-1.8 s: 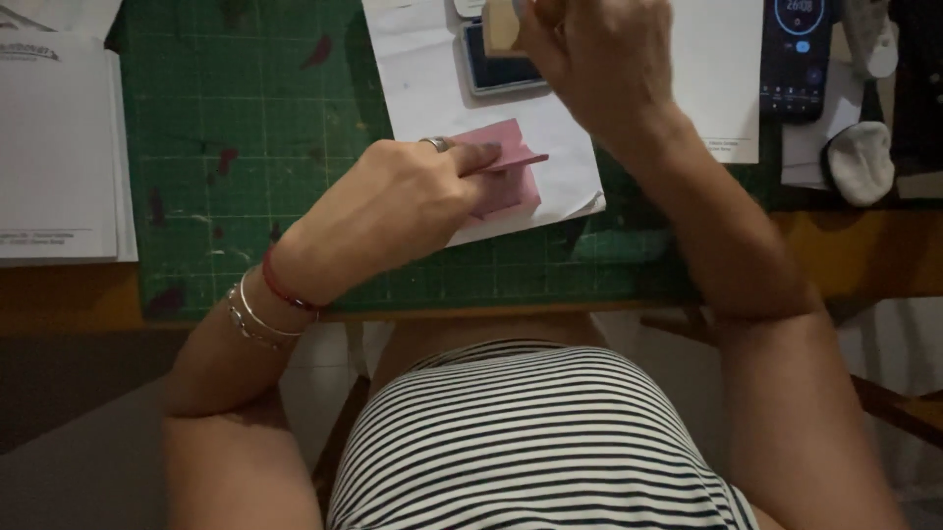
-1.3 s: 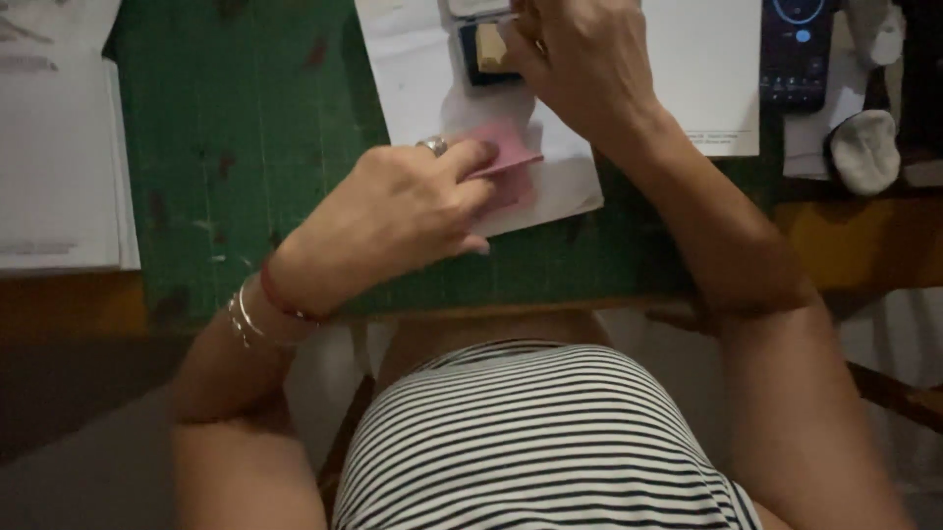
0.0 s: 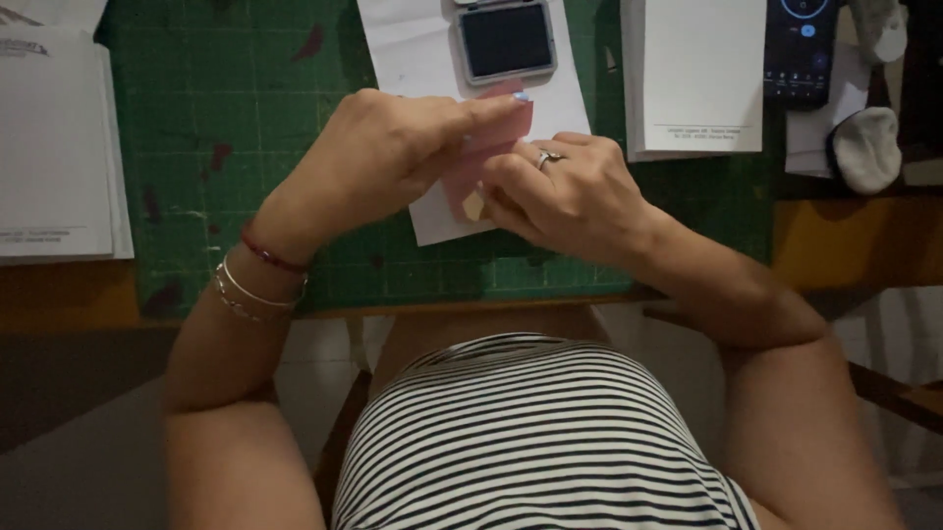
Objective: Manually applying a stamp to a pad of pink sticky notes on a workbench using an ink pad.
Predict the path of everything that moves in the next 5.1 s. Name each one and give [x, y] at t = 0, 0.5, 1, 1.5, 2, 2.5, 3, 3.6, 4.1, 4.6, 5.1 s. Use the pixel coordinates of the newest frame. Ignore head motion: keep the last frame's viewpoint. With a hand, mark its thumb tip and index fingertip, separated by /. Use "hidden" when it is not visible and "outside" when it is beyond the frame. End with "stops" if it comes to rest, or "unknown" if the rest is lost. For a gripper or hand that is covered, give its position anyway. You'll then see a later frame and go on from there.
wooden rubber stamp: [477, 205] [479, 201] [502, 185] [525, 52] [491, 35] [499, 27] [492, 101] [483, 199] [487, 200] [494, 195] [580, 116]
left hand: [475, 145]/[517, 105] [474, 140]/[518, 98] [464, 155]/[519, 127] [457, 174]/[448, 198] [479, 215]/[456, 191] [470, 202]/[455, 190] [483, 196]/[494, 162] [475, 153]/[520, 112] [475, 146]/[521, 114] [468, 152]/[525, 124] [498, 206]/[490, 182]
right hand: [478, 186]/[504, 179] [476, 179]/[500, 181] [517, 169]/[536, 147] [546, 23]/outside [509, 4]/outside [513, 6]/[533, 12] unknown

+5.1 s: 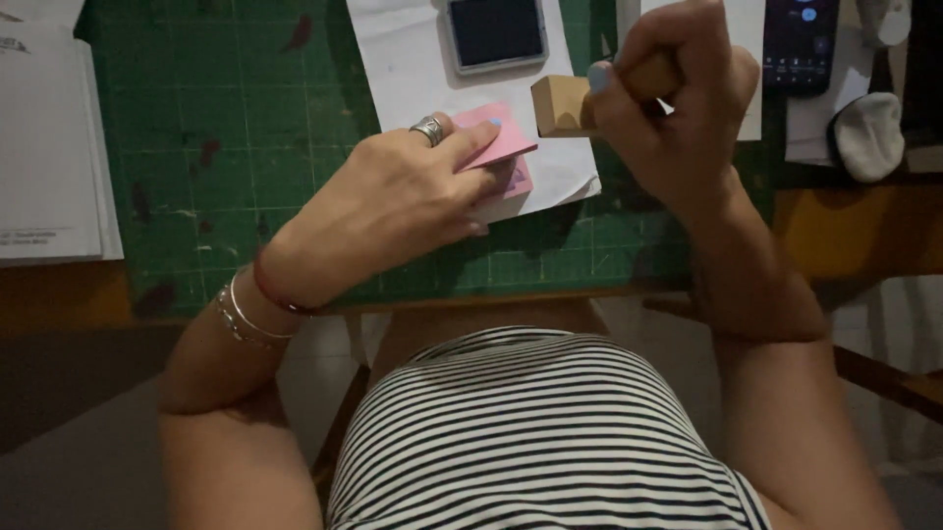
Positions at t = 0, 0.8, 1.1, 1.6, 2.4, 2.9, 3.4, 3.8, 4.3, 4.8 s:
wooden rubber stamp: [572, 106] [583, 60] [492, 15] [500, 32] [526, 26] stops
white letterhead notepad: [701, 44] [701, 44] [701, 44] [701, 44] [702, 36] [701, 38] [748, 28] [698, 34] [698, 37] [661, 43]
left hand: [492, 200]/[483, 175] [481, 184]/[488, 173] [474, 163]/[535, 150] [473, 158]/[542, 143] [484, 162]/[542, 140] [454, 152]/[542, 139] [451, 148]/[542, 140] [455, 147]/[544, 137] stops
right hand: [603, 65]/[639, 62] [612, 21]/[645, 14] outside [514, 7]/outside [633, 47]/outside [636, 58]/outside [716, 11]/outside [621, 53]/outside [631, 47]/outside [598, 54]/outside

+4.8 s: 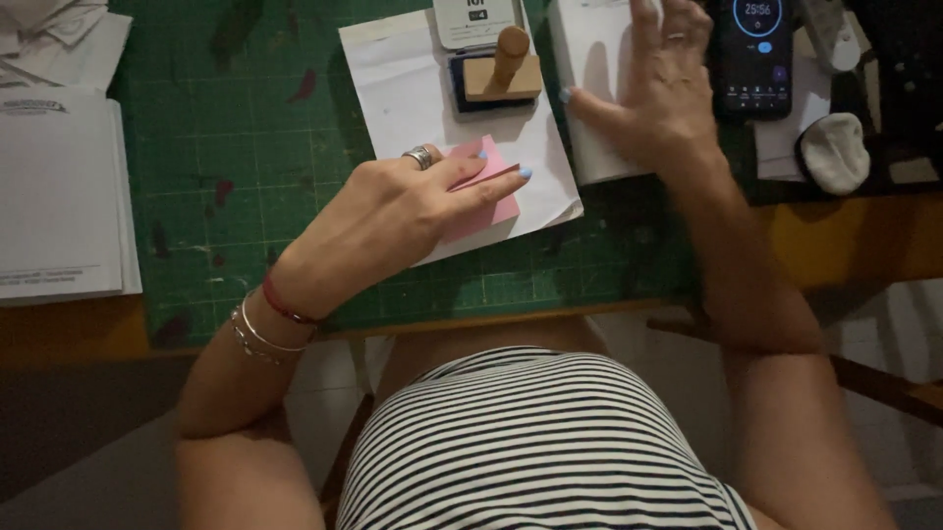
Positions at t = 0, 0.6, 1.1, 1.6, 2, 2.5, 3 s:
pink sticky note pad: [480, 187] [478, 187] [479, 188] [480, 187] [481, 184] [465, 173] [483, 171]
white letterhead notepad: [622, 82] [602, 85] [635, 76] [651, 71] [751, 14] [206, 108] [238, 143]
left hand: [446, 185]/[519, 173] [440, 186]/[520, 172] [446, 186]/[519, 171] [449, 185]/[521, 170] [497, 209]/[521, 178] [487, 193]/[524, 179] [504, 198]/[520, 179]
right hand: [573, 92]/outside [559, 96]/outside [595, 72]/outside [660, 54]/outside [726, 4]/outside [255, 73]/[250, 48] [559, 49]/outside

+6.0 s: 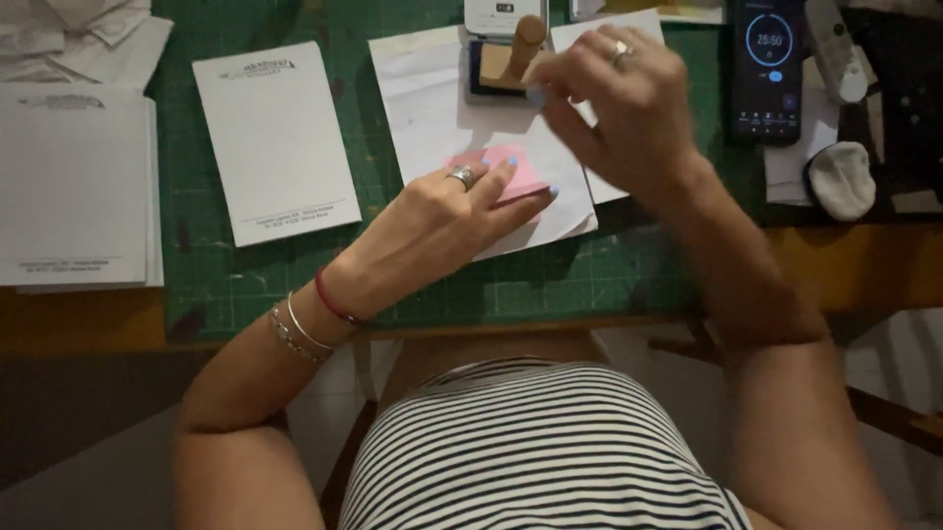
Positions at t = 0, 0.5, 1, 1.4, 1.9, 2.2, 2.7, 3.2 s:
wooden rubber stamp: [516, 60] [502, 62] [501, 132] [499, 202] [524, 199] [477, 217] [471, 223] [554, 186]
pink sticky note pad: [504, 180] [500, 189] [494, 187] [488, 188] [484, 189] [479, 189] [475, 185] [494, 193]
left hand: [503, 199]/[550, 187] [475, 176]/[539, 157] [475, 155]/[504, 117] [476, 160]/[501, 115] [467, 154]/[496, 100] [467, 148]/[500, 104] [465, 154]/[504, 106] [474, 177]/[484, 173]
right hand: [542, 66]/[553, 78] [528, 43]/[530, 25] unknown

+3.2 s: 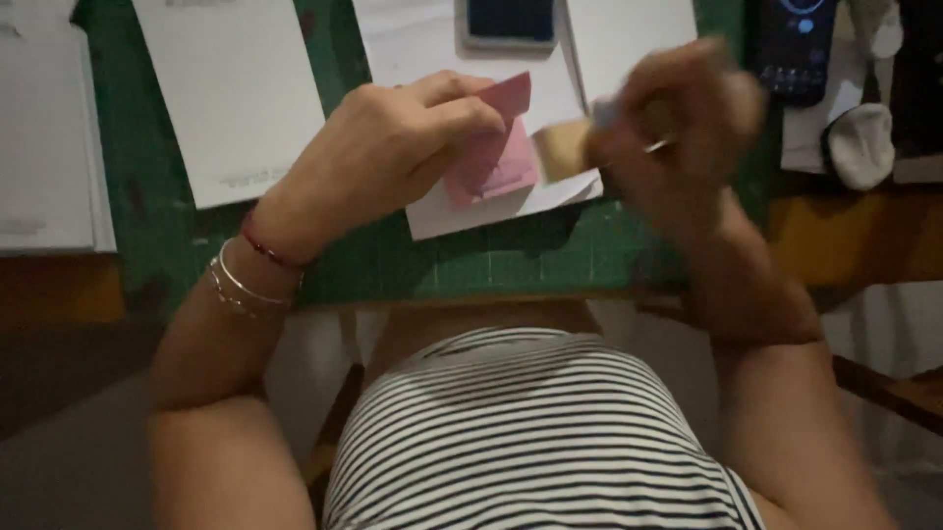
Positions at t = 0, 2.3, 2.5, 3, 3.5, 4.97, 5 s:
wooden rubber stamp: [569, 149] [550, 14] [561, 151] [480, 193] [488, 185] [591, 73] [591, 72]
left hand: [467, 137]/[479, 132] [472, 134]/[513, 109] [468, 142]/[509, 113] [484, 140]/[515, 113] [479, 139]/[512, 110] [484, 170]/[483, 142] [485, 163]/[482, 143]
right hand: [594, 100]/[616, 104] outside/[622, 13] [585, 97]/[617, 108] [485, 158]/[514, 159] [483, 155]/[508, 163] [613, 37]/[646, 34] [612, 37]/[646, 35]

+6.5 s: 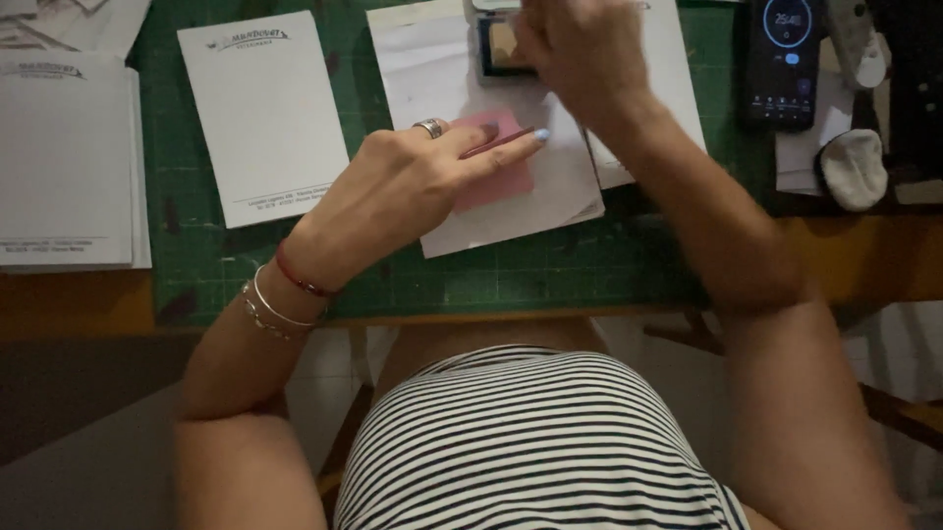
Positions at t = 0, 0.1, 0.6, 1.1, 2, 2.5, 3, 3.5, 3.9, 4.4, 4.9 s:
wooden rubber stamp: hidden [505, 43] [505, 50] [543, 36] [477, 190] [481, 187] [594, 112] [584, 108] [570, 71] [509, 54] [506, 57]
pink sticky note pad: [491, 159] [490, 157] [490, 149] [487, 159] [463, 162] [466, 161] [497, 155] stops
left hand: [445, 148]/[535, 132] [440, 143]/[538, 129] [445, 138]/[537, 124] [459, 137]/[524, 108] [465, 138]/[512, 93] [469, 139]/[519, 98] [472, 171]/[480, 162] [485, 187]/[495, 156] [474, 170]/[485, 158] [427, 152]/[524, 135] [440, 144]/[525, 129]

